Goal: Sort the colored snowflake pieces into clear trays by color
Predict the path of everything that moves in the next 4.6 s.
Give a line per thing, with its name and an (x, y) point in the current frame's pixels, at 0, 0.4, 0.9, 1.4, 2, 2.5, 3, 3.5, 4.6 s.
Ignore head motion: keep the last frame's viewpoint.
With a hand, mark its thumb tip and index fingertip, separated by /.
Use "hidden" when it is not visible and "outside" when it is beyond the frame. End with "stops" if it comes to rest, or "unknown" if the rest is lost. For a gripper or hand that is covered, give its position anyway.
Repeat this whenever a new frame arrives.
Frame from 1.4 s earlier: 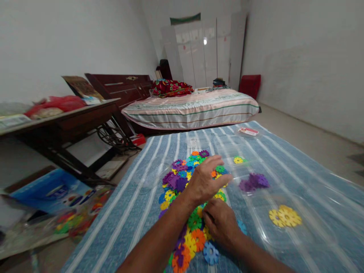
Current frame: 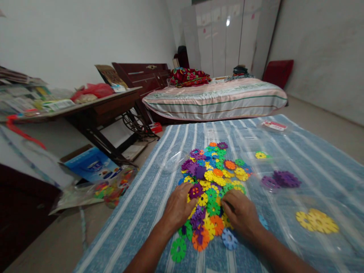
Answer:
purple snowflake piece: (196, 191) (195, 192) (238, 172) (271, 178) (271, 178) (271, 178) (271, 178) hidden hidden
dark purple snowflake piece: (181, 222) (181, 222) (181, 222) (181, 222) (181, 222) (182, 213) (213, 186) hidden hidden
left hand: (194, 199)/(197, 188) (193, 199)/(197, 188) (238, 179)/(237, 169) (221, 180)/(221, 177) (181, 223)/(180, 218) (183, 222)/(183, 210) (209, 194)/(210, 184) (251, 168)/(250, 161) (193, 220)/(195, 213)
right hand: (224, 201)/(223, 208) (223, 200)/(223, 207) (224, 199)/(217, 196) (223, 197)/(221, 202) (225, 201)/(224, 207) (224, 200)/(224, 207) (223, 198)/(221, 202) (223, 197)/(216, 192) (224, 201)/(224, 206)

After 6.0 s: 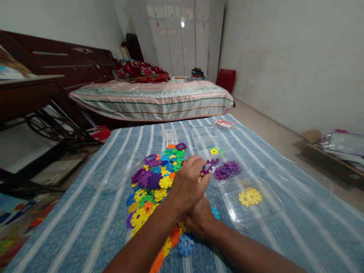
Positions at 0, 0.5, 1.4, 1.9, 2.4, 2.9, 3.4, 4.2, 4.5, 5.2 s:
purple snowflake piece: (209, 166) (227, 163) (227, 163) (227, 163) (227, 163) hidden hidden hidden hidden hidden
left hand: (207, 176)/(208, 169) (188, 183)/(189, 177) (112, 211)/(112, 210) (95, 198)/(90, 203) (95, 197)/(92, 202) stops
right hand: (179, 209)/(174, 200) (180, 207)/(175, 203) (181, 208)/(182, 216) (180, 213)/(179, 219) (212, 170)/(211, 168) (228, 159)/(229, 159) (227, 161)/(227, 161) (230, 162)/(228, 161) (228, 160)/(230, 163) (231, 166)/(231, 167)

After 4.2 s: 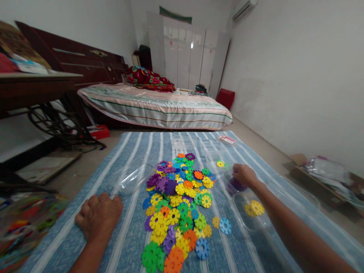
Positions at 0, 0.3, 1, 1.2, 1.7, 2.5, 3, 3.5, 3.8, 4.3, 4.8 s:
right hand: (236, 174)/(234, 173) (235, 172)/(236, 175) (237, 178)/(236, 179) (235, 180)/(236, 182) (235, 179)/(234, 180) (229, 188)/(233, 194) (226, 187)/(226, 188) (216, 226)/(213, 227) (217, 243)/(211, 237) (215, 243)/(209, 238) (218, 255)/(210, 250)

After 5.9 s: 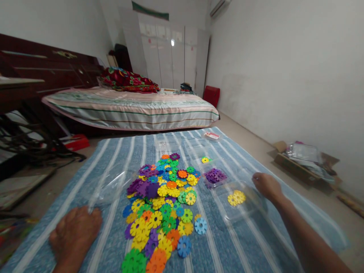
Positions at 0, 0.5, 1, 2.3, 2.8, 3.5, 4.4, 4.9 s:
clear plastic tray: (250, 179) (240, 174) stops
left hand: (93, 207)/(90, 214) (95, 208)/(89, 212) (96, 209)/(90, 213) (95, 209)/(89, 213) (93, 209)/(87, 212) (96, 209)/(89, 213) (103, 210)/(100, 208) (109, 204)/(103, 204)
right hand: (254, 179)/(253, 182) (243, 175)/(241, 177) (229, 192)/(228, 196) (221, 209)/(217, 204) (220, 208)/(216, 202) outside unknown

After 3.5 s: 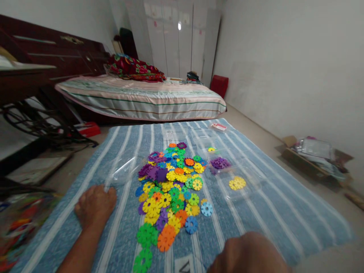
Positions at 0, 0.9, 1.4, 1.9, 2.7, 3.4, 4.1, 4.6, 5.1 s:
yellow snowflake piece: (212, 149) (212, 149) (212, 149) (212, 149) (212, 149) (212, 149) (209, 151) (215, 144) (236, 181)
left hand: (110, 188)/(104, 191) (116, 189)/(113, 187) (121, 184)/(116, 184) (125, 177)/(116, 179) stops

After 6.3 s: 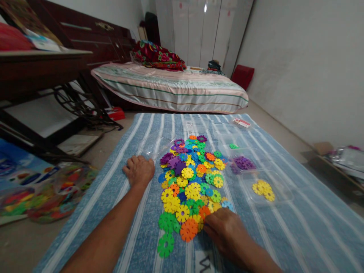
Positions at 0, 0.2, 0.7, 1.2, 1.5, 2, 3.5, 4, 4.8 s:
blue snowflake piece: (211, 223) (211, 223) (211, 223) (211, 223) (211, 223) (211, 223) (286, 162) (282, 172) (282, 172)
right hand: (208, 227)/(209, 232) (205, 241)/(205, 245) (222, 218)/(221, 225) (229, 212)/(223, 208) (229, 211)/(222, 200) (229, 208)/(226, 203) (288, 163)/(285, 167) (231, 191)/(226, 197) (194, 181)/(200, 180)

